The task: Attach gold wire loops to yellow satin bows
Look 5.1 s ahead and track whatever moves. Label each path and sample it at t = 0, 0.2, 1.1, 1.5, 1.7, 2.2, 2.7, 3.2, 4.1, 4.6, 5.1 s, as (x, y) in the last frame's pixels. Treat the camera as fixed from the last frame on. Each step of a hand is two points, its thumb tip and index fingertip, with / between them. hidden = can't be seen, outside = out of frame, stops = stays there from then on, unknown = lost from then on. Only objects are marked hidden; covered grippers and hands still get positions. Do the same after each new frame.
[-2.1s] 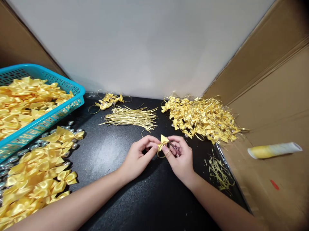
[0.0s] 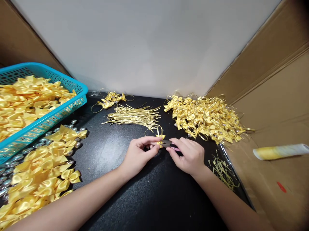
yellow satin bow with gold loop: (160, 141) (160, 141) (160, 142) (161, 142) (162, 142) (165, 145) (165, 145) (168, 144) (164, 145) stops
pink thread snips: (171, 146) (171, 146) (170, 147) (173, 146) (184, 139) (181, 148) (182, 148) (187, 140) (180, 143) (177, 149) (177, 149)
left hand: (161, 147)/(163, 141) (161, 148)/(163, 141) (162, 149)/(164, 141) (163, 149)/(164, 141) (162, 149)/(163, 136) (162, 152)/(160, 143) (165, 156)/(169, 155) (165, 153)/(167, 156) (165, 149)/(160, 141) (165, 149)/(164, 142) (164, 146)/(162, 144)
right hand: (168, 147)/(170, 142) (167, 148)/(170, 143) (168, 147)/(170, 144) (171, 147)/(172, 145) (178, 140)/(180, 143) (168, 149)/(169, 145) (169, 144)/(167, 149) (173, 140)/(172, 144) (168, 143)/(167, 146) (167, 148)/(168, 149) (166, 150)/(169, 149)

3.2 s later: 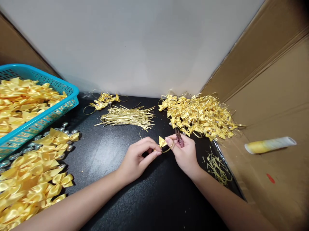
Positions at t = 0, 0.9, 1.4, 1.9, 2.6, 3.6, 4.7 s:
yellow satin bow with gold loop: (162, 143) (158, 144) (155, 143) (156, 143) (159, 140) hidden hidden
pink thread snips: (179, 138) (172, 141) (170, 147) (169, 147) (178, 138) hidden hidden
left hand: (159, 152)/(161, 155) (159, 148)/(154, 140) (159, 148)/(158, 141) (158, 146)/(156, 144) (153, 140)/(151, 143) (158, 147)/(150, 149) (154, 181)/(155, 182)
right hand: (166, 139)/(166, 142) (162, 142)/(161, 145) (161, 147)/(162, 148) (160, 149)/(163, 148) (166, 139)/(169, 143) (235, 120)/(233, 123) (228, 115)/(218, 111)

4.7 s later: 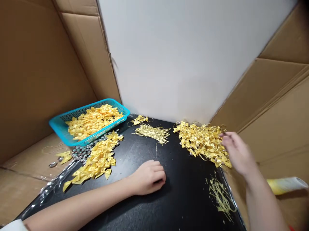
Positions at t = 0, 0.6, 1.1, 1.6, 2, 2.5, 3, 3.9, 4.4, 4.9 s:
short piece of gold wire: (156, 148) (156, 148) (158, 153) (157, 177) (160, 173) (158, 177) (160, 176) (162, 174) (162, 174) (161, 177)
left hand: (162, 179)/(162, 181) (157, 146)/(154, 145) (156, 158)/(154, 160) (158, 174)/(155, 178) (158, 176)/(158, 171) (165, 173)/(160, 180) (162, 179)/(156, 182) (160, 172)/(162, 167) (161, 176)/(164, 169) (163, 180)/(161, 180)
right hand: (217, 139)/(215, 137) (253, 217)/(252, 211) (210, 187)/(208, 181) (159, 175)/(158, 175) (164, 171)/(165, 174) (162, 174)/(163, 176) (160, 177)/(162, 177) (164, 180)/(163, 184) (163, 180)/(162, 183) (163, 175)/(163, 179)

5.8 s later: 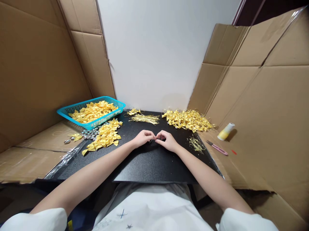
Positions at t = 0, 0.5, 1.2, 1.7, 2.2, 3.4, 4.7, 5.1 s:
right hand: (156, 141)/(157, 140) (156, 140)/(159, 141) (157, 137)/(159, 139) (158, 137)/(158, 139) (158, 138)/(157, 139) (159, 136)/(158, 137) (156, 141)/(155, 134) (159, 135)/(158, 134)

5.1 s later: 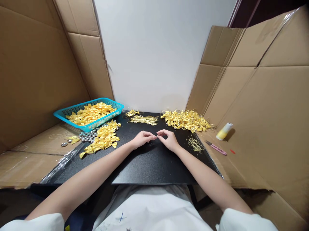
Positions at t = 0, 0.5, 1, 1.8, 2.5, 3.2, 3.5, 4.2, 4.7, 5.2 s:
left hand: (156, 138)/(156, 140) (154, 138)/(153, 141) (150, 141)/(150, 144) (158, 142)/(156, 142) (156, 142)/(153, 138) (156, 142)/(152, 139) (156, 143)/(152, 140) (156, 144)/(152, 140) (156, 143)/(152, 139) (159, 141)/(158, 142)
right hand: (158, 136)/(156, 135) (160, 138)/(157, 137) (159, 141)/(155, 140) (157, 142)/(155, 142) (156, 143)/(156, 139) (157, 141)/(157, 142) stops

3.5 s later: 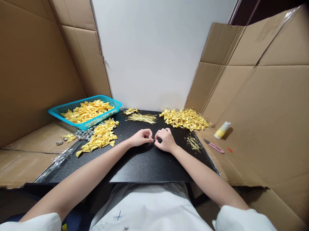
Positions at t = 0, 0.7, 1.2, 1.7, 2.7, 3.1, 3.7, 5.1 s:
pink thread snips: (214, 146) (214, 146) (214, 146) (214, 146) (214, 146) (214, 146) (183, 142) hidden
short piece of gold wire: (154, 140) (154, 140) (154, 139) (156, 139) (155, 138) (155, 138) (159, 139) (188, 139)
left hand: (155, 141)/(150, 138) (154, 142)/(150, 139) (154, 142)/(150, 138) (157, 140)/(157, 141) (155, 139)/(152, 142) (154, 139)/(152, 141) (157, 140)/(157, 142) (188, 138)/(187, 141)
right hand: (156, 140)/(157, 141) (156, 141)/(157, 141) (158, 139)/(158, 140) (157, 139)/(158, 140) (200, 129)/(200, 130) (214, 147)/(216, 148) (187, 143)/(182, 147) unknown

